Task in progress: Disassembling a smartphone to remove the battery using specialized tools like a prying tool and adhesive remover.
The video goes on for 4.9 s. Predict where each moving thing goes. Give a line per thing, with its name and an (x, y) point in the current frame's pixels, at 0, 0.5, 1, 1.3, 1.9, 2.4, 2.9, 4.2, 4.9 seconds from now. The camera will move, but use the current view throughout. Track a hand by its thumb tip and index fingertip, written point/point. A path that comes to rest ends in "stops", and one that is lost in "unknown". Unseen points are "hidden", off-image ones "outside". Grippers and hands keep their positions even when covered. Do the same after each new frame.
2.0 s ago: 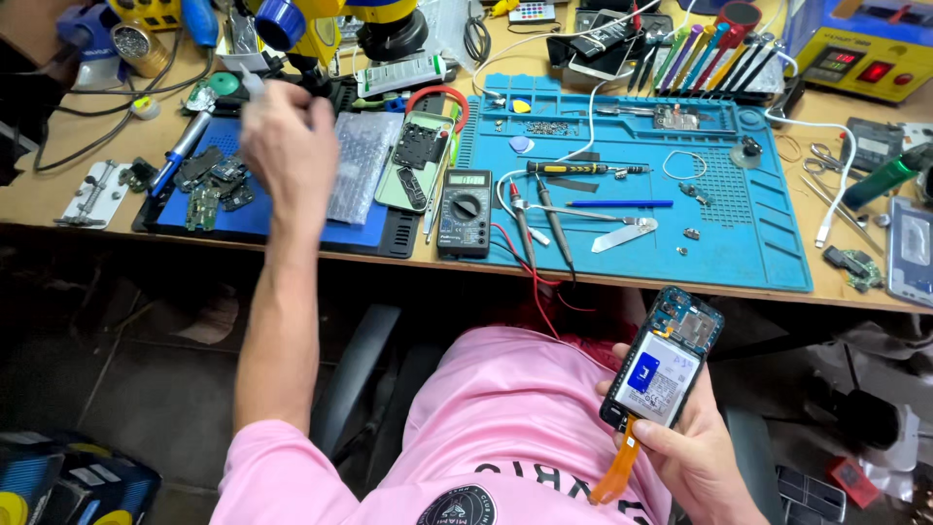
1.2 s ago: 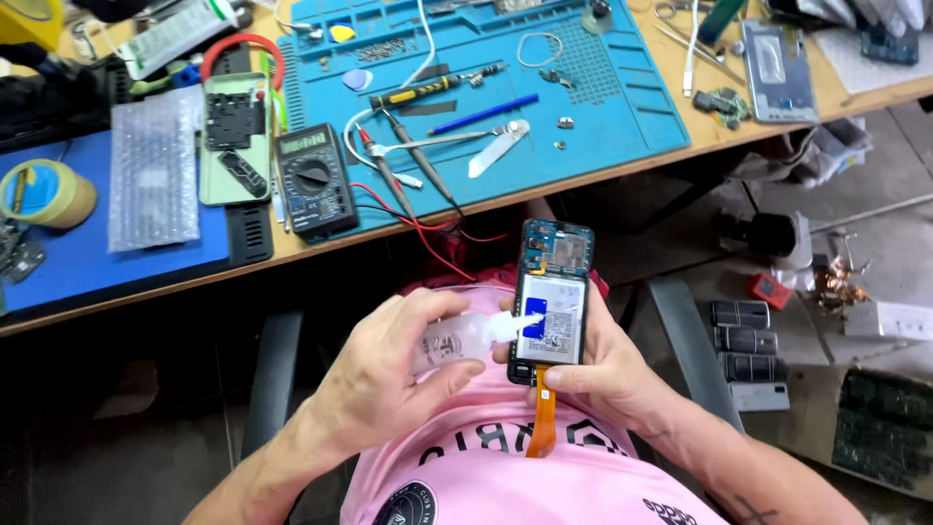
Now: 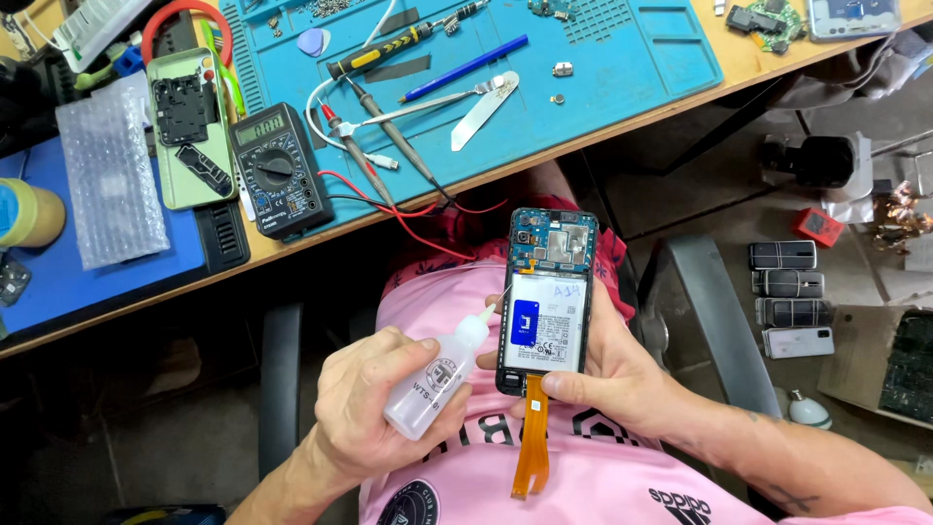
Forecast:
opened smartphone with orange flex cable: (547, 303) (542, 304) (553, 294) (557, 288) (561, 282) (553, 295) (562, 279) (589, 272) (597, 279)
translucent squeeze bottle with needle tip: (437, 379) (463, 390) (474, 425) (476, 445) (458, 448) (464, 392) (445, 426) (476, 346) (433, 396)
left hand: (467, 385)/(428, 348) (500, 402)/(460, 357) (499, 440)/(469, 397) (501, 449)/(471, 415) (495, 455)/(453, 420) (494, 403)/(455, 366) (478, 435)/(440, 395) (478, 384)/(463, 320) (462, 425)/(418, 376)
right hand: (544, 379)/(538, 274) (538, 382)/(531, 281) (543, 371)/(540, 267) (546, 367)/(545, 263) (548, 359)/(550, 260) (542, 370)/(543, 278) (586, 301)/(554, 238) (573, 310)/(544, 254) (562, 327)/(594, 229)

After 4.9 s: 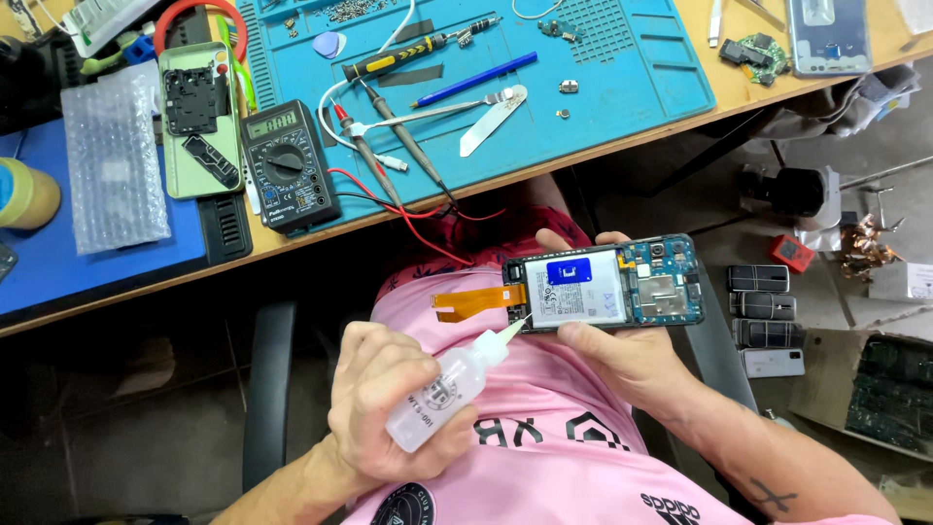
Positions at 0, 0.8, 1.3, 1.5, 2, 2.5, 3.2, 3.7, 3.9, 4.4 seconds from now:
opened smartphone with orange flex cable: (601, 286) (602, 301) (601, 295) (598, 297) (590, 306) (595, 292) (576, 324) stops
translucent squeeze bottle with needle tip: (445, 391) (467, 382) (480, 419) (476, 415) (472, 411) (448, 435) (486, 432) (491, 441) (487, 444) (473, 445)
left hand: (472, 419)/(431, 371) (494, 389)/(456, 363) (509, 422)/(474, 398) (505, 422)/(469, 395) (498, 411)/(466, 389) (481, 442)/(436, 415) (512, 459)/(473, 402) (522, 462)/(482, 407) (518, 465)/(477, 405) (496, 472)/(465, 412)
right hand: (566, 331)/(599, 239) (559, 351)/(604, 270) (564, 345)/(607, 258) (556, 349)/(603, 262) (554, 360)/(592, 275) (578, 353)/(586, 245) (603, 418)/(541, 266) (603, 425)/(545, 273) (604, 424)/(546, 274) (611, 417)/(549, 274)

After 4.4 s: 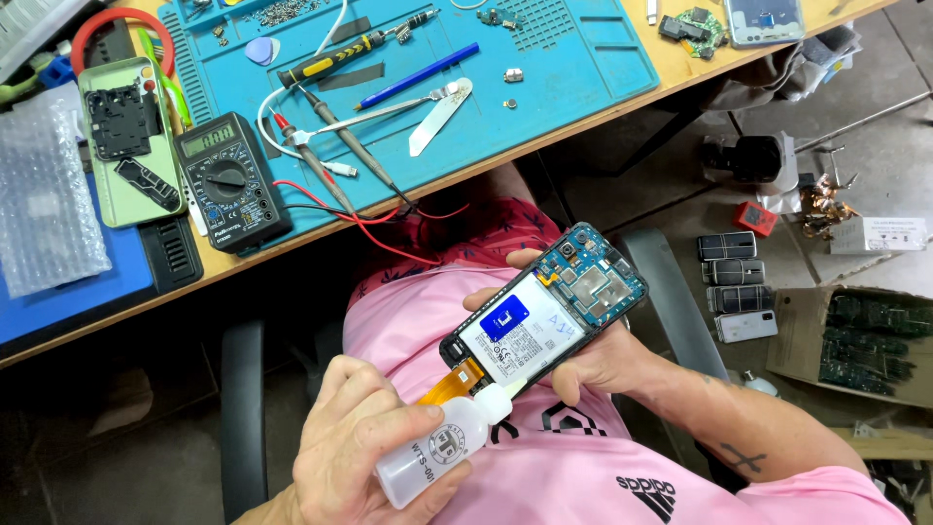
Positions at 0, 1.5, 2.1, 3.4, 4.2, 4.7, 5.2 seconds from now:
opened smartphone with orange flex cable: (542, 312) (537, 317) (540, 317) (514, 324) (510, 340) stops
translucent squeeze bottle with needle tip: (442, 445) (453, 431) (445, 437) (380, 366) (403, 369) (404, 377) (373, 390)
left hand: (468, 469)/(430, 412) (482, 460)/(439, 395) (471, 458)/(437, 404) (378, 401)/(369, 339) (410, 403)/(389, 341) (416, 405)/(392, 345) (393, 404)/(360, 365)
right hand: (577, 400)/(510, 262) (547, 418)/(507, 271) (557, 418)/(513, 266) (592, 334)/(482, 313) (574, 359)/(482, 342) (562, 344)/(477, 343) (580, 364)/(466, 369)

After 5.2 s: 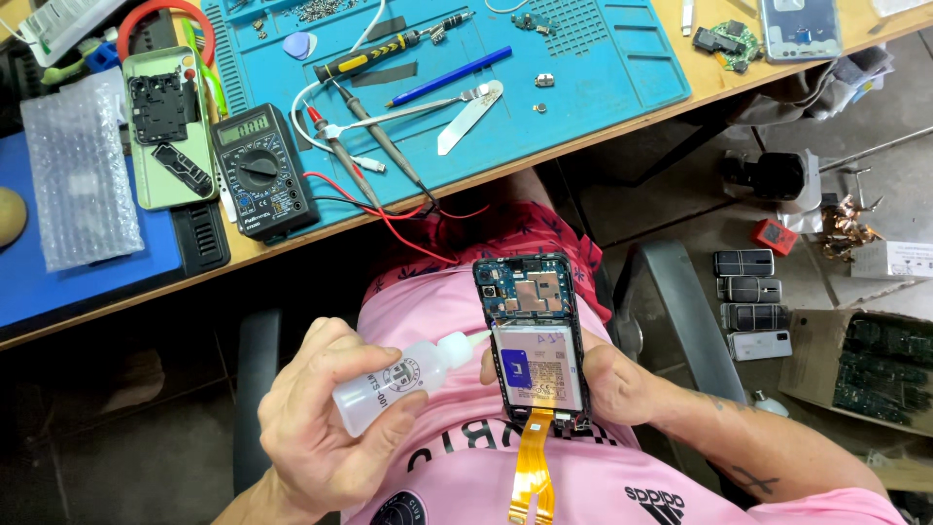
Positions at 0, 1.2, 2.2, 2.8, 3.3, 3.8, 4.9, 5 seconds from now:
opened smartphone with orange flex cable: (532, 343) (559, 303) (578, 278) (575, 284) (575, 287) (586, 266) (594, 265) (595, 270)
translucent squeeze bottle with needle tip: (399, 382) (249, 297) (228, 38) stops
double-ended metal prying tool: (408, 111) (408, 111) (408, 111) (408, 111) (408, 111) (447, 93) (416, 335) (442, 382)
left hand: (419, 397)/(388, 356) (277, 339)/(229, 286) (264, 78)/(211, 16) (253, 149)/(239, 182) (250, 160)/(247, 169) (419, 128)/(422, 116) (456, 348)/(476, 330) (497, 383)/(507, 346)
right hand: (612, 368)/(487, 368) (632, 288)/(508, 321) (658, 271)/(527, 288) (652, 281)/(526, 285) (652, 282)/(525, 299) (656, 247)/(532, 265) (668, 270)/(533, 265) (667, 287)/(530, 278)

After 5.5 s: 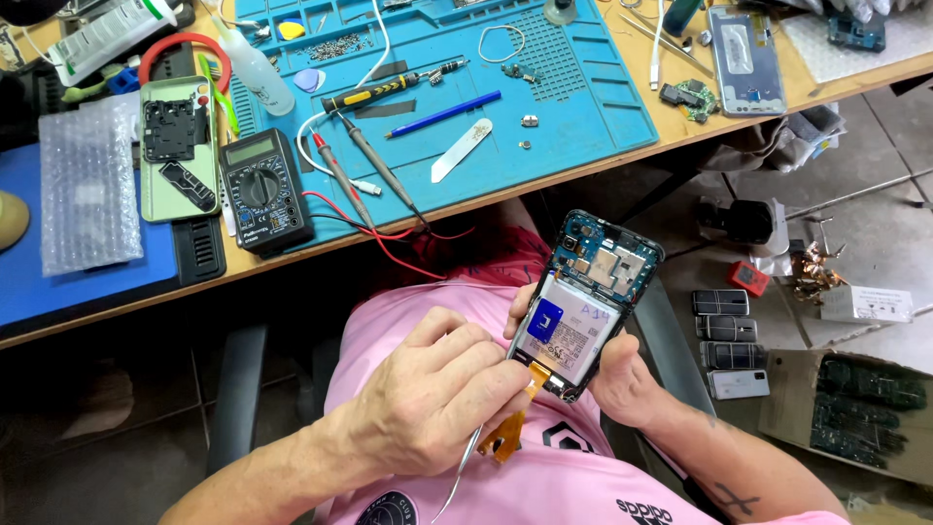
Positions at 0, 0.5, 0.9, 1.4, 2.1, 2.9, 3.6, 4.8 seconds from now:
opened smartphone with orange flex cable: (583, 306) (579, 316) (598, 317) (594, 319) (597, 306) (602, 318) (624, 305) (587, 316)
double-ended metal prying tool: (474, 437) (465, 424) (434, 370) (445, 408) (433, 350) (420, 341) (483, 446) (485, 438)
left hand: (529, 387)/(519, 377) (520, 379)/(514, 374) (468, 369)/(497, 363) (482, 391)/(506, 383) (466, 347)/(491, 350) (443, 337)/(476, 360) (515, 439)/(517, 424) (510, 403)/(520, 402)
right hand: (638, 349)/(516, 314) (598, 370)/(516, 321) (632, 364)/(527, 331) (621, 363)/(530, 309) (640, 337)/(534, 303) (654, 339)/(535, 324) (668, 347)/(550, 293) (599, 371)/(533, 306)

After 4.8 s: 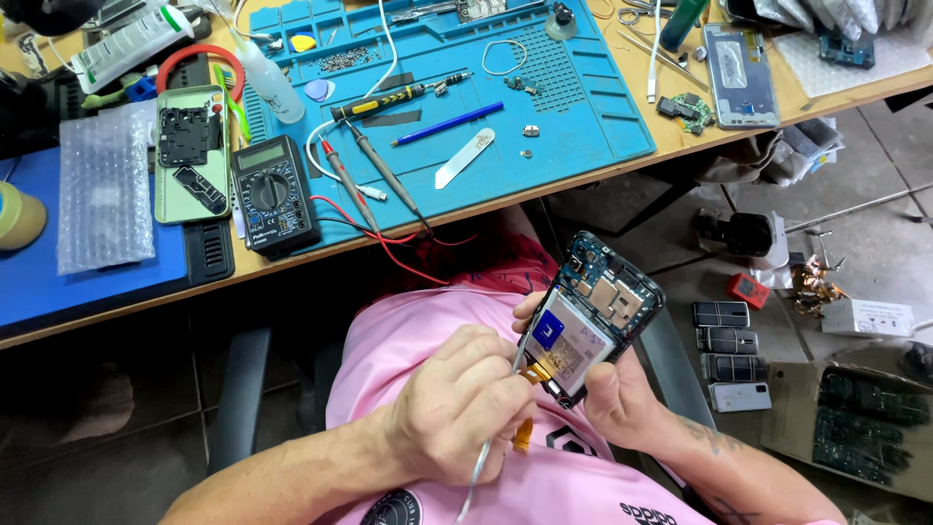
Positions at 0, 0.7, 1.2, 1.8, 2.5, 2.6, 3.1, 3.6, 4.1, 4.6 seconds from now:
opened smartphone with orange flex cable: (589, 318) (604, 315) (601, 309) (610, 308) (616, 299) (615, 298) (612, 295) (608, 312) (617, 301) (618, 303)
double-ended metal prying tool: (490, 435) (428, 341) (429, 320) (483, 431) (438, 331) (439, 330) (440, 367) (436, 341) (443, 334) (458, 417)
left hand: (514, 399)/(524, 400) (448, 342)/(481, 361) (437, 320)/(465, 340) (515, 412)/(520, 396) (449, 335)/(481, 351) (452, 332)/(483, 351) (484, 364)/(503, 374) (459, 348)/(492, 367) (451, 337)/(486, 353) (497, 403)/(508, 387)
right hand: (601, 370)/(536, 309) (651, 349)/(536, 313) (652, 325)/(535, 304) (638, 359)/(547, 299) (673, 307)/(556, 296) (675, 305)/(552, 300) (673, 310)/(553, 292) (666, 313)/(545, 315) (678, 299)/(558, 298) (644, 350)/(556, 291)

